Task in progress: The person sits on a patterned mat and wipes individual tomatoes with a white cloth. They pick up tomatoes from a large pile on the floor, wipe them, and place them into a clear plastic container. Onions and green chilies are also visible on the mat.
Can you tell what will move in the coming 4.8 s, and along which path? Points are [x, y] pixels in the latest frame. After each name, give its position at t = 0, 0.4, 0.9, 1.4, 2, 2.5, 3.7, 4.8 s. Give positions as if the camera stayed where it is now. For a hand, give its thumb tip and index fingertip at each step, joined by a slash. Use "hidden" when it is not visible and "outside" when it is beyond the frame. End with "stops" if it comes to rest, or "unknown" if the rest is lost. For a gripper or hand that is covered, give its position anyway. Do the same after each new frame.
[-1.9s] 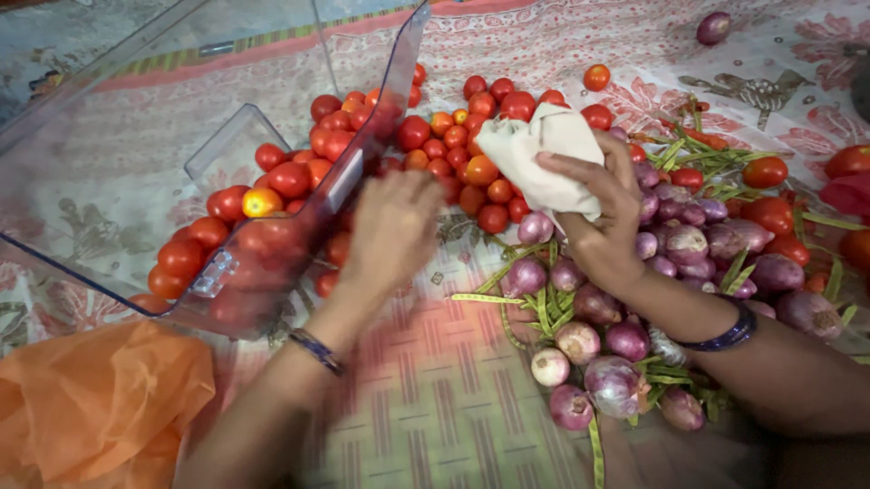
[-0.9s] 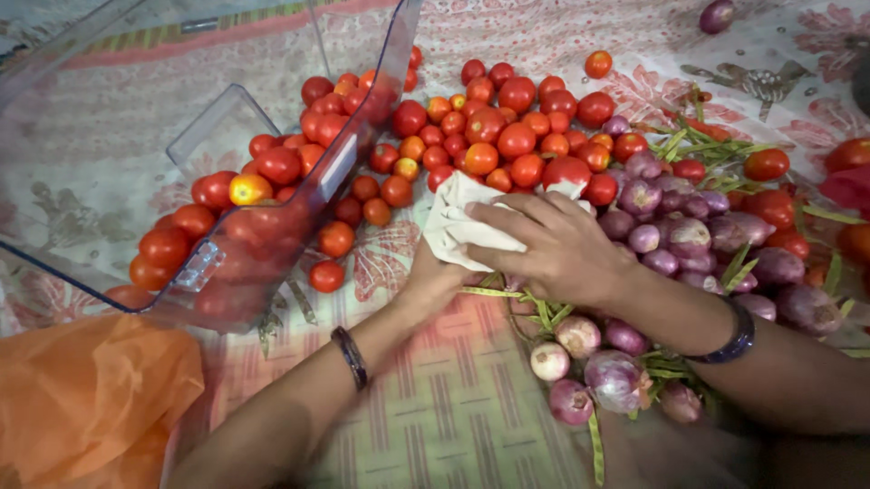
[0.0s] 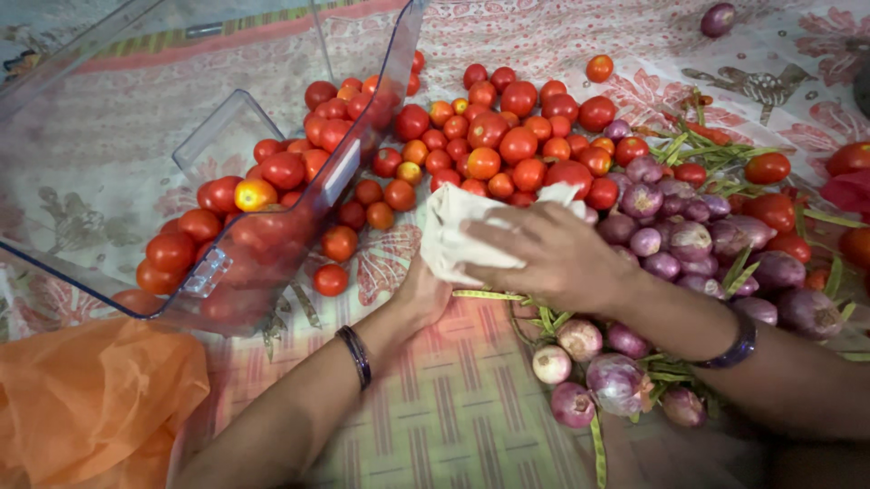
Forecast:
white cloth: [465, 234] [498, 188] [483, 206] [515, 179] [514, 187] [506, 187] [523, 175] [514, 186]
small red tomato: hidden [466, 229] [462, 253] [466, 240] [479, 241] [471, 228] [454, 216] hidden
left hand: [451, 225]/[475, 218] [446, 214]/[482, 237] [452, 219]/[468, 218] [485, 253]/[474, 223] [492, 255]/[476, 226] [468, 227]/[476, 218] [470, 212]/[462, 198] [338, 153]/[333, 113]
right hand: [518, 266]/[469, 266] [545, 221]/[498, 206] [534, 246]/[487, 229] [569, 218]/[520, 191] [555, 223]/[511, 193] [553, 229]/[502, 190] [563, 208]/[519, 180] [558, 225]/[512, 194]

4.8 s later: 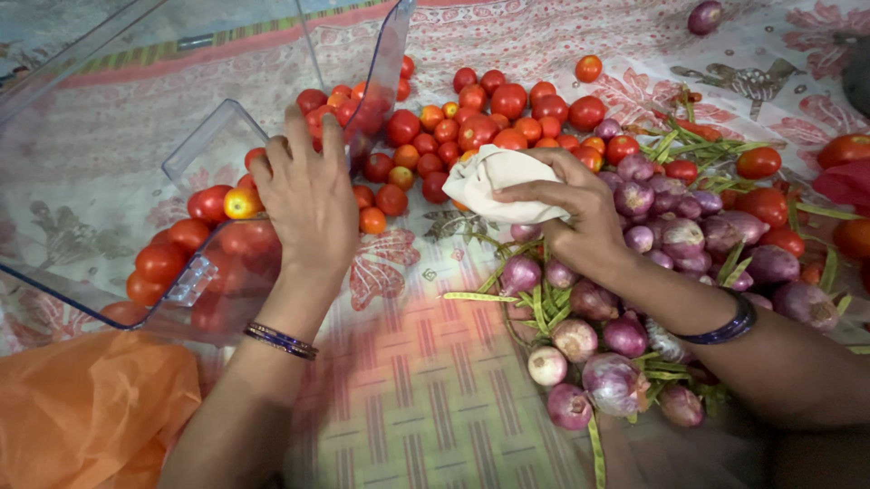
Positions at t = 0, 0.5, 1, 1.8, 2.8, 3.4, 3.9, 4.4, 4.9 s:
white cloth: [503, 185] [498, 189] [496, 194] [494, 199] [488, 204] [488, 204] [491, 202] [493, 206] [528, 161]
red-orange tomato: [324, 283] [324, 283] [324, 283] [324, 283] [324, 283] [324, 283] [369, 262] [420, 238] [479, 209]
left hand: [327, 157]/[321, 117] [351, 173]/[354, 137] [263, 169]/[270, 167] [287, 137]/[290, 112] [289, 126]/[297, 92] [289, 123]/[307, 99] [383, 211]/[394, 198] [345, 300]/[341, 272] [495, 230]/[486, 185]
right hand: [548, 223]/[500, 193] [553, 227]/[498, 199] [553, 223]/[501, 204] [548, 221]/[500, 207] [549, 228]/[497, 216] [549, 229]/[497, 217] [550, 225]/[501, 215] [554, 229]/[503, 218] [550, 211]/[523, 163]

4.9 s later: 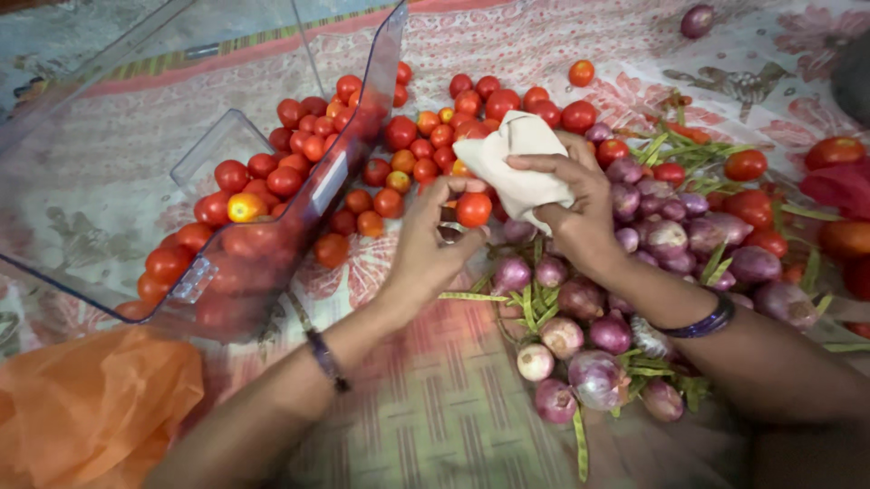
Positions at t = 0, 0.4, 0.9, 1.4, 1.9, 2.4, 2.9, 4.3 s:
white cloth: [519, 163] [458, 227] [471, 212] [474, 212] [477, 202] [476, 205] [473, 208] [458, 226]
red-orange tomato: [473, 209] [463, 226] [454, 242] [454, 244] [459, 242] [469, 247] [463, 241] hidden
left hand: [486, 229]/[477, 186] [488, 268]/[485, 242] [438, 219]/[466, 225] [441, 225]/[467, 233] [443, 217]/[470, 229] [453, 229]/[471, 226] [479, 256]/[469, 220] [442, 223]/[473, 228]
right hand: [541, 211]/[513, 164] [518, 266]/[468, 249] [525, 235]/[479, 229] [528, 233]/[479, 225] [530, 225]/[478, 212] [529, 227]/[477, 216] [527, 233]/[475, 213] [511, 262]/[461, 248]

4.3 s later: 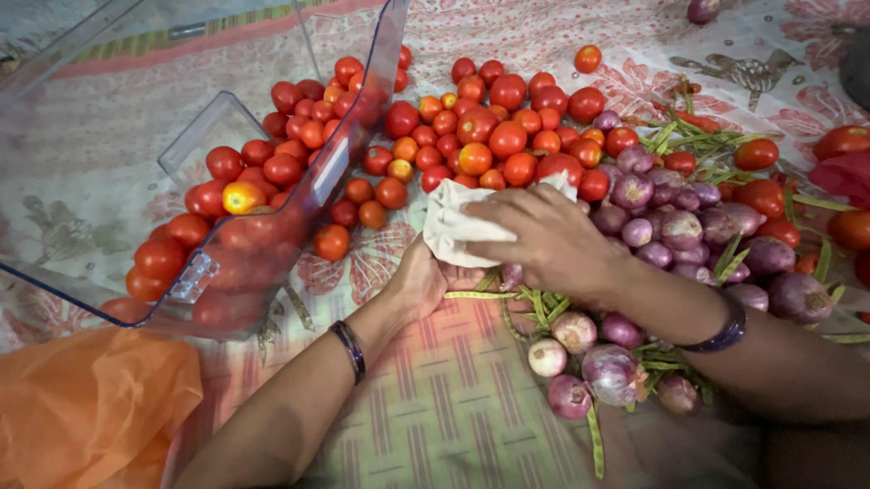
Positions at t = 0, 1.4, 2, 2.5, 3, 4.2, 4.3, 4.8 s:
white cloth: [465, 224] [469, 209] [466, 221] [470, 225] [481, 211] [506, 197] [506, 195] [523, 222]
red-orange tomato: hidden hidden hidden hidden [458, 241] [478, 231] [481, 232] [490, 246]
left hand: [443, 220]/[475, 226] [475, 239]/[454, 201] [425, 216]/[458, 222] [424, 206]/[463, 214] [481, 245]/[458, 211] [482, 246]/[460, 189] [485, 247]/[461, 190] [492, 262]/[480, 203]
right hand: [519, 261]/[469, 248] [523, 237]/[478, 228] [512, 262]/[474, 247] [512, 273]/[477, 255] [532, 244]/[491, 230] [508, 217]/[490, 176] [513, 206]/[501, 156] [522, 228]/[508, 190]

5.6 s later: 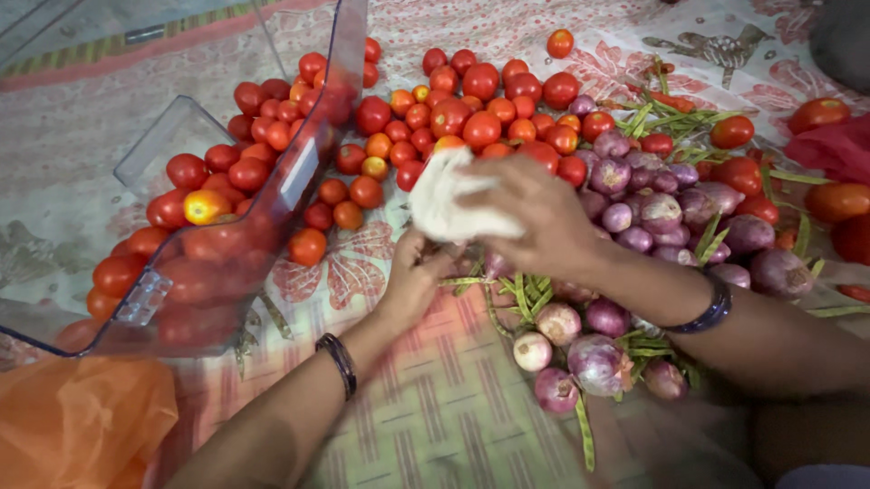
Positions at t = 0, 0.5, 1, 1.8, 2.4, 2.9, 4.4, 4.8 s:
white cloth: [455, 198] [447, 229] [468, 184] [479, 185] [483, 182] [495, 174] [492, 172] [487, 173]
red-orange tomato: [460, 242] [452, 241] [446, 239] [450, 237] [446, 230] hidden hidden hidden
orange-red tomato: [307, 246] [307, 246] [307, 246] [307, 246] [307, 246] hidden [347, 233] [431, 252]
left hand: [461, 242]/[464, 222] [428, 225]/[448, 216] [426, 214]/[453, 228] [434, 218]/[455, 215] [469, 243]/[454, 212] [319, 124]/[320, 102] [348, 253]/[343, 225] [406, 233]/[438, 237]
right hand: [483, 238]/[470, 205] [482, 262]/[441, 252] [490, 218]/[466, 185] [491, 215]/[470, 181] [502, 214]/[486, 175] [510, 203]/[496, 165] [508, 206]/[494, 166] [504, 212]/[490, 172]

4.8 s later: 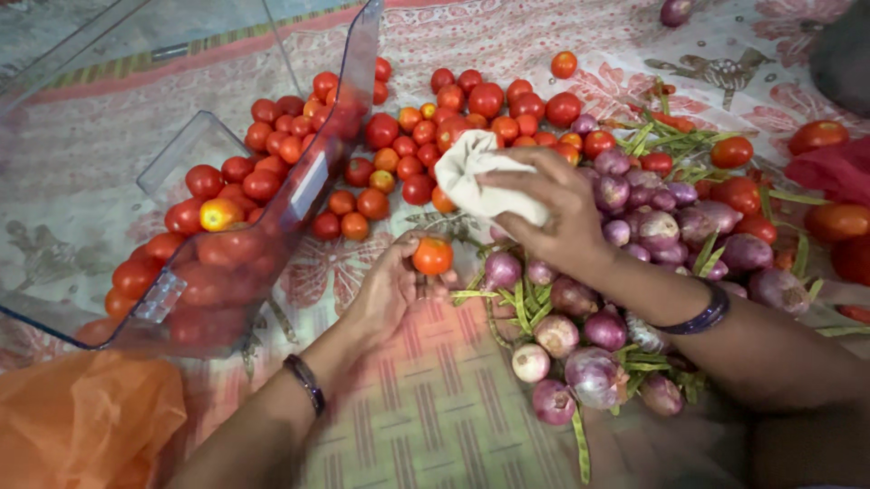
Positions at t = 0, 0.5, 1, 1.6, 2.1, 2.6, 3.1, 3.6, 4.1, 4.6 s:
white cloth: [484, 179] [465, 227] [461, 225] [466, 198] [456, 217] [460, 212] [461, 201] [465, 211] [457, 220] [444, 221]
left hand: [409, 237]/[439, 241] [411, 239]/[441, 249] [411, 234]/[446, 240] [424, 245]/[441, 232] [398, 225]/[437, 247] [390, 222]/[439, 258] [416, 235]/[440, 246] [451, 273]/[430, 234] [452, 270]/[438, 234] [404, 240]/[442, 256]
right hand: [501, 217]/[486, 178] [489, 261]/[457, 238] [489, 256]/[457, 225] [491, 233]/[465, 195] [493, 253]/[456, 230] [500, 255]/[458, 233] [498, 241]/[461, 217] [490, 246]/[459, 218] [487, 256]/[452, 226] [485, 251]/[448, 240]

